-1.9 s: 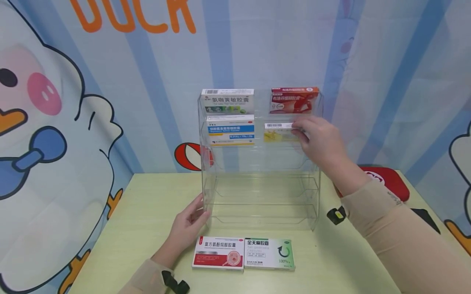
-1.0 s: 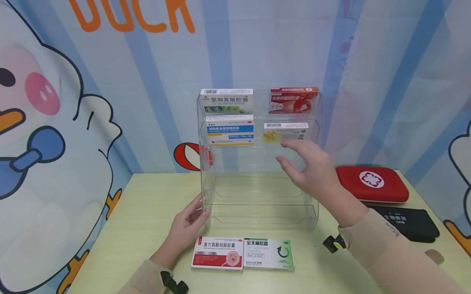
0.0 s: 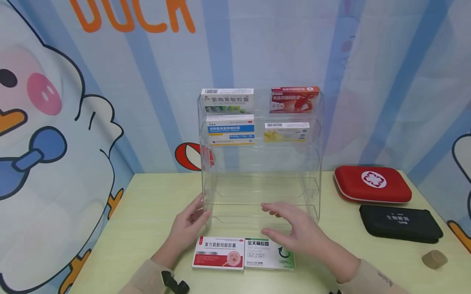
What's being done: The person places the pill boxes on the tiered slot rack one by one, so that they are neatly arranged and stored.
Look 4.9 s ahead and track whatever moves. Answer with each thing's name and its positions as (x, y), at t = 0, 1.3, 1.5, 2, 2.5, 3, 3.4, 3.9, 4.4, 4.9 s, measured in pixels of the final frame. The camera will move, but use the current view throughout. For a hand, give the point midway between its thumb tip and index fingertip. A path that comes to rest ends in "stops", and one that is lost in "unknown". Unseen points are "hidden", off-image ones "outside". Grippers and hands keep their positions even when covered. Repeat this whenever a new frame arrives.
white and green pill box: (269, 254) (268, 253) (269, 253) (268, 252) (268, 248) (267, 246) (268, 236) (260, 207) (250, 166) (240, 154)
right hand: (260, 214) (262, 240) (262, 241) (263, 240) (266, 235) (270, 229) (272, 222) (268, 199) (259, 164) (248, 151)

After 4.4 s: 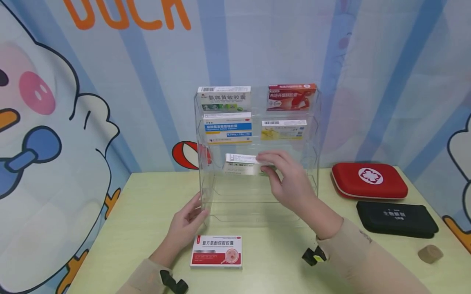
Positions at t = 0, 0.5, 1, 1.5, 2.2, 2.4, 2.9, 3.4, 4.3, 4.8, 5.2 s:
white and green pill box: (247, 164) (237, 152) (233, 155) stops
right hand: (257, 162) (245, 150) (241, 153) (236, 156) (235, 155) (237, 155) (244, 161) (239, 185) (231, 227) (231, 238) (231, 240)

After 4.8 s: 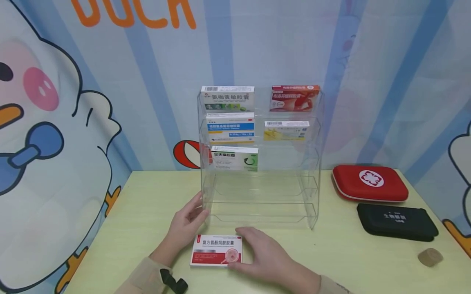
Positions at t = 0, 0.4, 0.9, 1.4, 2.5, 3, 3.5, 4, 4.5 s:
white and red pill box: (216, 251) (216, 251) (217, 251) (220, 251) (263, 190) (289, 151) (293, 146) (289, 153) (287, 156)
right hand: (232, 238) (232, 240) (232, 242) (234, 240) (278, 186) (304, 151) (305, 145) (300, 150) (298, 153)

